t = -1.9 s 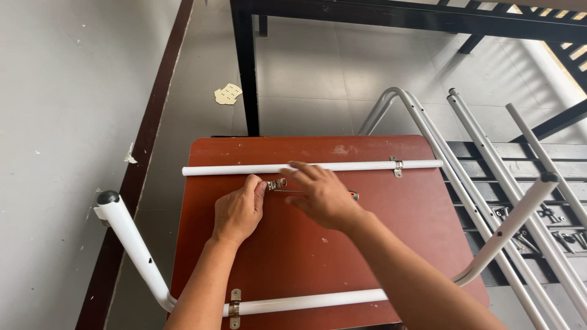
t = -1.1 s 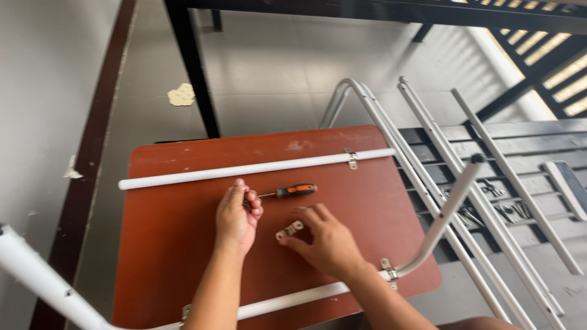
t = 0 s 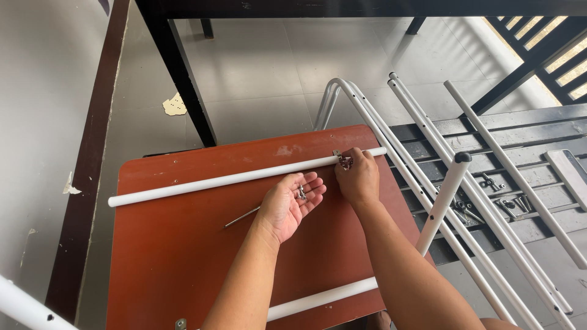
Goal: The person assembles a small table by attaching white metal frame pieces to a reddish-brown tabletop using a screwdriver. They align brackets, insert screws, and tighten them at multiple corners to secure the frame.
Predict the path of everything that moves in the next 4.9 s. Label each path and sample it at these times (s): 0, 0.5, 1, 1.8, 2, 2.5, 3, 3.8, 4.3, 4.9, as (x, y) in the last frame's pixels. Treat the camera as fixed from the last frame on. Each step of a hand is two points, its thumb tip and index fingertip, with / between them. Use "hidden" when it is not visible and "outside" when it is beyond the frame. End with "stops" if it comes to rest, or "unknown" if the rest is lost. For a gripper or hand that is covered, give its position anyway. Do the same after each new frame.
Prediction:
small metal saddle bracket: (346, 162) (339, 161) (344, 168) (321, 193) (323, 191) (325, 172) (426, 82) (405, 144) stops
small metal saddle bracket: (338, 157) (335, 156) (342, 159) (325, 195) (327, 193) (328, 175) (440, 83) (408, 143) (404, 144) (405, 140)
handful of small screws: (301, 192) (303, 195) (297, 194) hidden hidden hidden hidden (433, 284) (416, 220) (399, 159)
left hand: (299, 175)/(314, 176) (304, 179)/(317, 179) (294, 179)/(307, 175) (320, 188)/(326, 196) (321, 186)/(325, 192) (326, 173)/(328, 190) (424, 101)/(410, 126) (435, 269)/(446, 266) (427, 208)/(425, 193) (380, 144)/(400, 143)
right hand: (340, 163)/(344, 156) (332, 165)/(341, 151) (341, 153)/(339, 152) (350, 192)/(340, 173) (334, 192)/(333, 172) (327, 183)/(326, 168) (431, 108)/(425, 74) (404, 154)/(404, 147) (401, 149)/(403, 135) (418, 166)/(408, 152)

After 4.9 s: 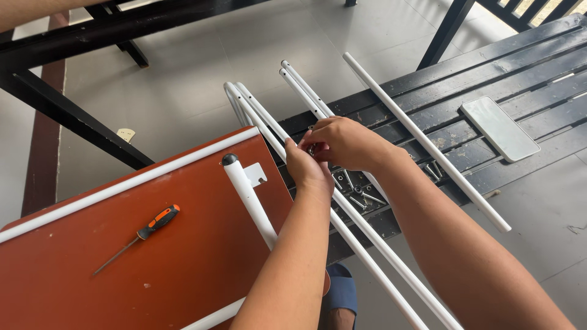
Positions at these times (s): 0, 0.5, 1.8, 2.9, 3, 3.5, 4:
orange and black screwdriver: (142, 236) (142, 236) (142, 236) (142, 236) (142, 236) (151, 232) (159, 224)
left hand: (286, 140)/(310, 132) (291, 148)/(306, 139) (292, 154)/(287, 147) (339, 324)/(348, 321) (319, 320)/(328, 318) (156, 239)/(147, 223) (155, 230)/(152, 220)
right hand: (317, 157)/(301, 144) (313, 162)/(303, 152) (308, 139)/(304, 133) (311, 133)/(310, 136) (311, 131)/(311, 134) (166, 162)/(169, 153) (177, 221)/(169, 206)

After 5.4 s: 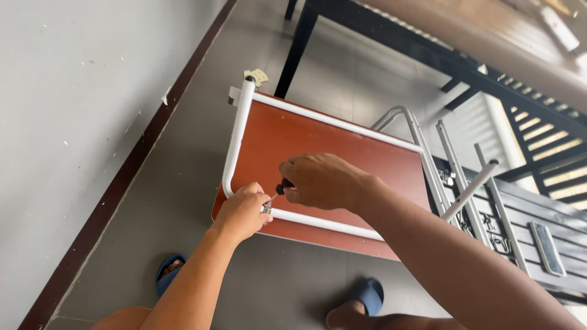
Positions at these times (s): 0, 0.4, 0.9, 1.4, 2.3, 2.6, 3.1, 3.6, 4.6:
right hand: (290, 192)/(298, 185) (291, 191)/(298, 183) (293, 186)/(278, 190) (283, 193)/(307, 190) (266, 192)/(278, 192) (287, 193)/(291, 191) (288, 187)/(304, 187) (292, 185)/(312, 181) (292, 181)/(304, 180)

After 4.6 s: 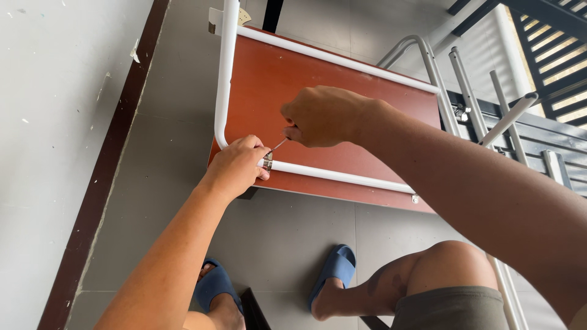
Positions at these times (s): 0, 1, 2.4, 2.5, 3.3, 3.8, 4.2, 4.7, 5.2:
orange and black screwdriver: (286, 138) (287, 146) (282, 165) (281, 166) hidden hidden hidden (285, 165) (284, 168)
left hand: (265, 174)/(265, 155) (270, 184)/(271, 160) (266, 185)/(275, 163) (265, 184)/(272, 169) (269, 178)/(274, 161) (272, 174)/(266, 169) (271, 178)/(269, 169) (267, 176)/(274, 163) (264, 176)/(277, 158)
right hand: (295, 133)/(308, 131) (295, 144)/(293, 149) (282, 171)/(284, 162) (282, 172)/(284, 162) (283, 164)/(306, 164) (273, 184)/(266, 174) (291, 165)/(280, 163) (277, 158)/(318, 164) (289, 167)/(302, 150)

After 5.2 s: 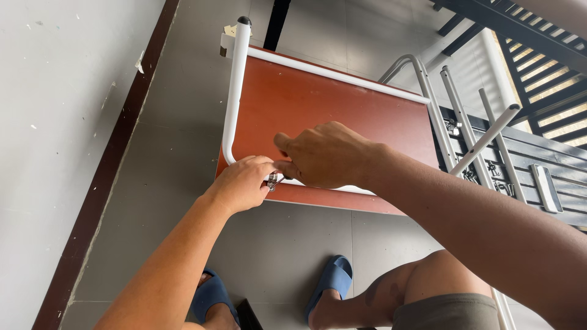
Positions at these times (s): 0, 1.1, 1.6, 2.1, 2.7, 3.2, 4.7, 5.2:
orange and black screwdriver: (287, 176) (285, 175) (287, 171) (289, 170) (287, 172) (285, 174) (292, 149) (279, 155)
left hand: (265, 184)/(277, 166) (268, 184)/(271, 182) (271, 184)/(271, 186) (267, 183)/(270, 185) (270, 184)/(268, 185) (270, 186)/(271, 186) (270, 183)/(268, 168) (270, 178)/(266, 166)
right hand: (292, 175)/(304, 159) (280, 169)/(298, 157) (291, 171)/(299, 154) (294, 176)/(286, 162) (288, 184)/(286, 170) (287, 189)/(291, 177) (303, 157)/(300, 148) (290, 150)/(307, 142)

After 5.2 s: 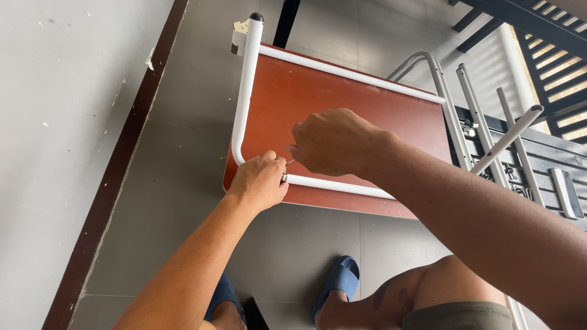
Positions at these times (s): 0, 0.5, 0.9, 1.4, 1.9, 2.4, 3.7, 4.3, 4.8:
orange and black screwdriver: (293, 159) (301, 155) (305, 152) (298, 138) (371, 122) (456, 178) (454, 181) (456, 179) (451, 178)
small metal saddle bracket: (284, 178) (281, 187) (282, 185) (302, 182) stops
left hand: (283, 183)/(278, 170) (278, 177)/(280, 171) (274, 176)/(271, 168) (284, 171)/(269, 167) (298, 152)/(280, 169) (346, 182)/(351, 189) (396, 192)/(395, 192) stops
right hand: (303, 155)/(320, 147) (315, 152)/(301, 137) (316, 152)/(309, 145) (293, 146)/(294, 127) (376, 121)/(376, 110) (456, 175)/(459, 166) (452, 179)/(457, 175) (451, 178)/(457, 170) (445, 169)/(459, 176)

